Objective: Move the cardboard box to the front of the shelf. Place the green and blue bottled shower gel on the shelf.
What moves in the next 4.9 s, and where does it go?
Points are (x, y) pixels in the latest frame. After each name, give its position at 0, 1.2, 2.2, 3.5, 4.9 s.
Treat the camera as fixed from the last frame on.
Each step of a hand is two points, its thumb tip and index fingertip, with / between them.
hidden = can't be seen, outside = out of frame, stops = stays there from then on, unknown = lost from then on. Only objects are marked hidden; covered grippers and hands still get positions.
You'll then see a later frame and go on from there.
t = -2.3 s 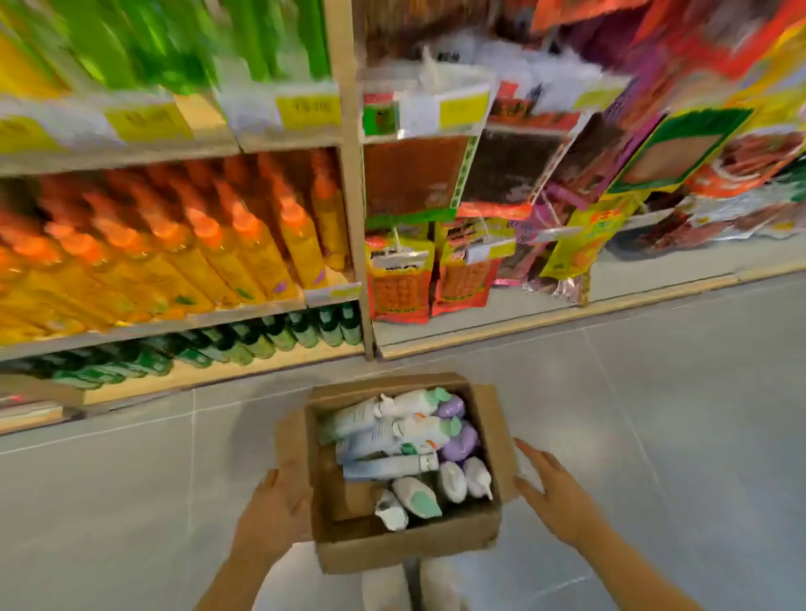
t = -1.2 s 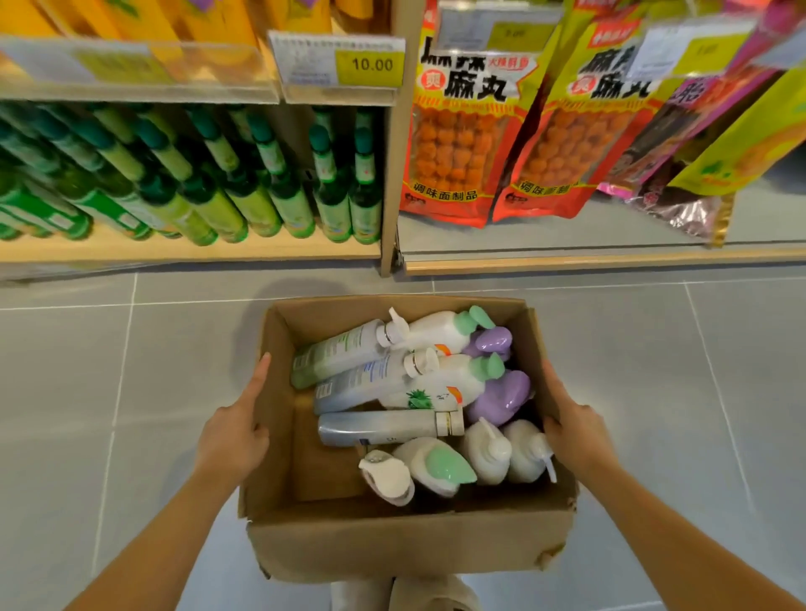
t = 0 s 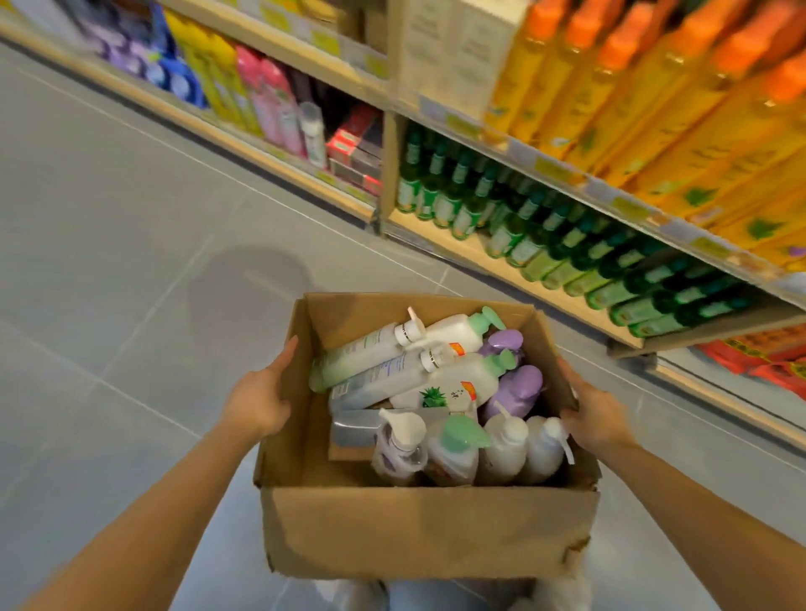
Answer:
open cardboard box: (426, 435) outside outside outside outside
green shower gel pump bottle: (363, 354) outside outside outside outside
blue shower gel pump bottle: (385, 379) outside outside outside outside
green shower gel pump bottle: (399, 450) outside outside outside outside
blue shower gel pump bottle: (363, 427) outside outside outside outside
white shower gel bottle with green pump: (451, 387) (51, 179) outside outside outside
left hand: (272, 396)/(284, 329) outside outside outside outside
right hand: (563, 406)/(551, 350) (94, 156)/(90, 109) outside outside outside

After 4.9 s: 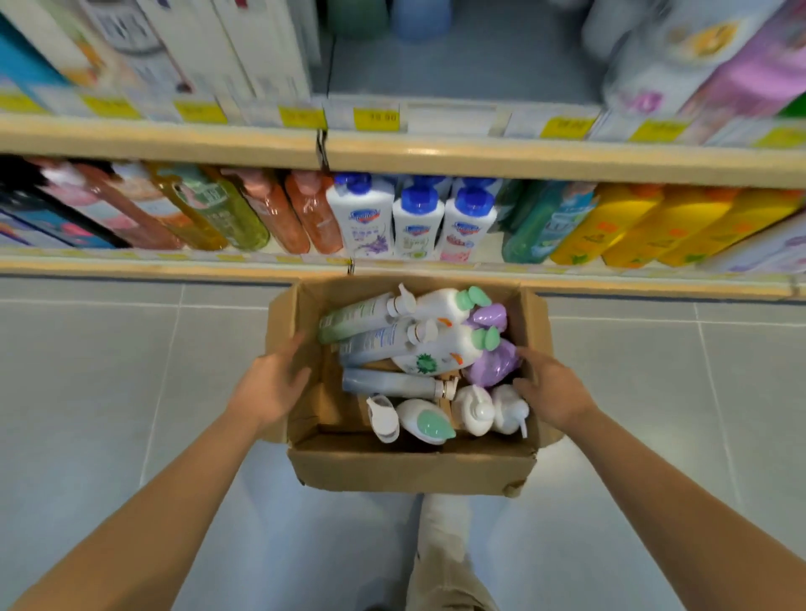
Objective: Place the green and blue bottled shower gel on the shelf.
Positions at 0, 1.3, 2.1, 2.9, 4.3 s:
open cardboard box: (411, 380) (389, 402) stops
green shower gel pump bottle: (361, 317) (348, 326) (352, 292) (426, 213) outside
left hand: (307, 363)/(301, 321) (320, 307)/(326, 270) (369, 307)/(359, 263) (421, 266)/(429, 227) (279, 124)/(252, 94)
right hand: (519, 379)/(515, 344) (384, 316)/(389, 288) (354, 223)/(377, 221) (421, 151)/(435, 139) outside

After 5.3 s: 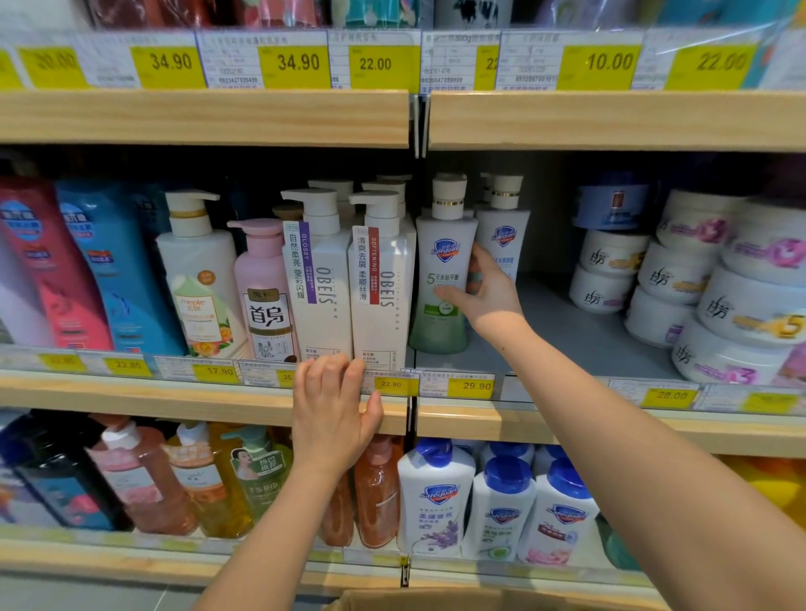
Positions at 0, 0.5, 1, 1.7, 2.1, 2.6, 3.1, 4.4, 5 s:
blue shower gel pump bottle: outside outside outside outside outside (603, 542) (600, 455) (504, 277) (502, 279)
left hand: (371, 389)/(352, 364) (369, 390)/(351, 365) (464, 520)/(446, 463) outside outside/(545, 537) (574, 595)/(538, 478) (593, 580)/(579, 513) (466, 404)/(447, 371) (466, 403)/(447, 367)
right hand: (436, 290)/(457, 251) (463, 291)/(489, 254) outside/(633, 595) outside outside (550, 576)/(579, 498) (557, 479)/(610, 450) (479, 304)/(524, 283) (505, 325)/(530, 300)

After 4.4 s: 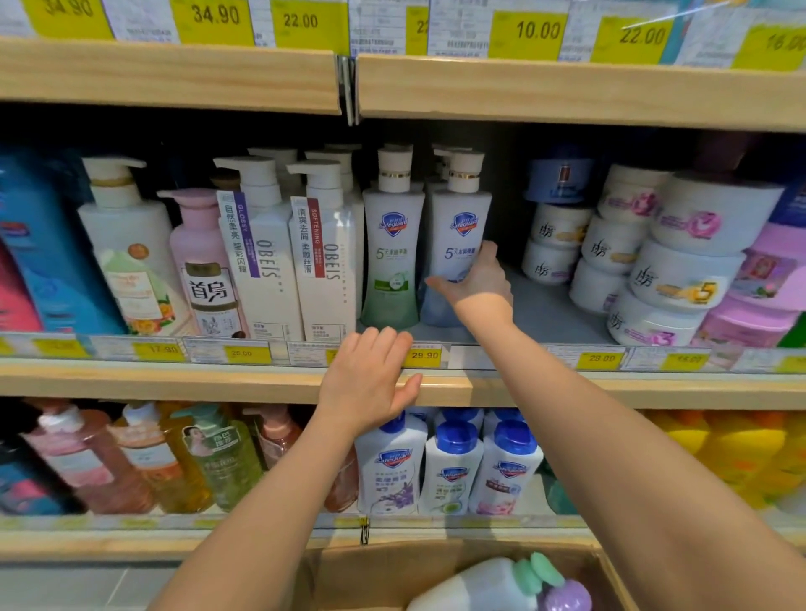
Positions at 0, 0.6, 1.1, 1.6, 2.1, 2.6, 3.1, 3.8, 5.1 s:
green shower gel pump bottle: outside outside outside outside outside (452, 599) (481, 438) (428, 238) (393, 265)
left hand: (415, 373)/(398, 342) (415, 372)/(398, 338) outside/(437, 548) outside outside (452, 494)/(413, 462) (510, 546)/(478, 449) (464, 299)/(394, 234) (427, 323)/(361, 286)
right hand: (429, 277)/(473, 255) (452, 297)/(477, 272) (525, 601)/(532, 538) outside outside outside/(451, 556) (477, 468)/(484, 442) (512, 342)/(497, 324) (494, 361)/(488, 337)

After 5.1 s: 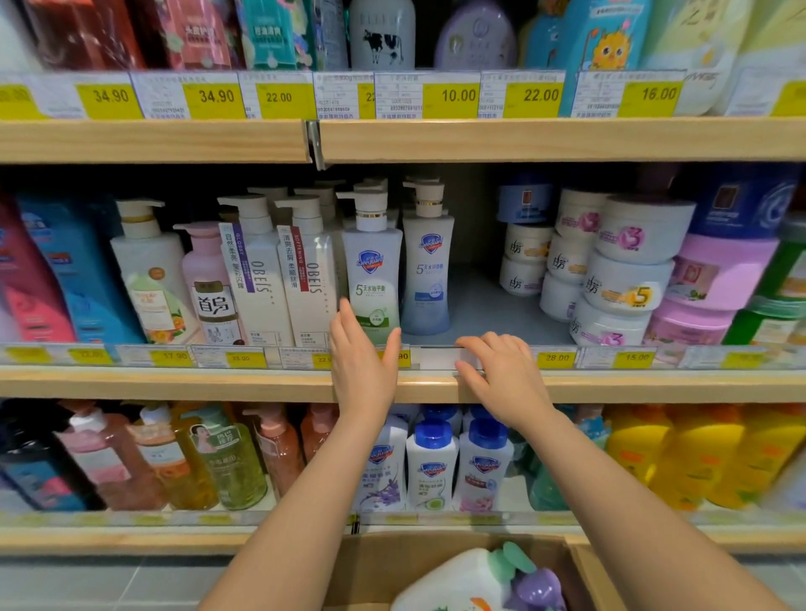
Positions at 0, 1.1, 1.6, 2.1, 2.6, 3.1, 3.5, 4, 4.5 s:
blue shower gel pump bottle: hidden outside outside (419, 553) (459, 530) (469, 471) (454, 286) (429, 276) (429, 276)
left hand: (397, 328)/(340, 298) outside outside/(420, 604) (435, 562)/(422, 502) (450, 604)/(448, 531) (456, 512)/(447, 451) (356, 374)/(330, 344) stops
right hand: (458, 360)/(455, 340) outside outside/(492, 591) (434, 526)/(453, 484) (449, 485)/(480, 457) (455, 488)/(479, 440) (442, 319)/(462, 275) (422, 303)/(442, 267) (421, 300)/(442, 268)

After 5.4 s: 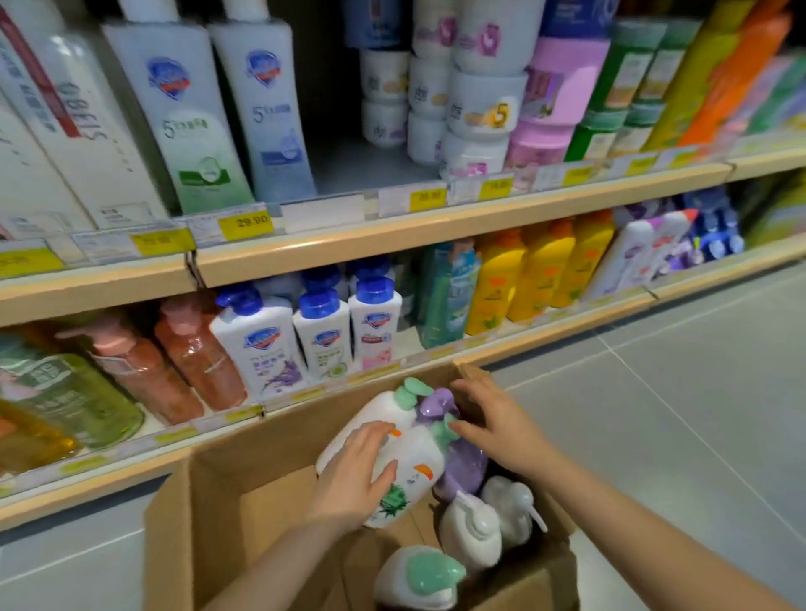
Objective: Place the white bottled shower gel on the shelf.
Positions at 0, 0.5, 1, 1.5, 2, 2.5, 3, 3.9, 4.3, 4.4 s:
white shower gel bottle with green pump: (405, 472) (399, 472) (382, 431) (455, 265) (400, 69) (363, 104) (358, 100) (352, 83) (360, 92) (360, 92)
left hand: (396, 459)/(395, 424) (407, 494)/(389, 440) (391, 437)/(379, 391) (427, 228)/(412, 222) (352, 213)/(322, 207) (344, 215)/(318, 202) (334, 223)/(313, 197) (332, 227)/(313, 193) (372, 324)/(358, 282) (391, 401)/(381, 361)
right hand: (449, 424)/(450, 386) (422, 446)/(414, 413) (398, 406)/(403, 330) (445, 293)/(451, 220) (396, 129)/(403, 51) (365, 134)/(370, 93) (341, 153)/(382, 82) (347, 129)/(382, 52) (423, 298)/(420, 241) (440, 362)/(433, 309)

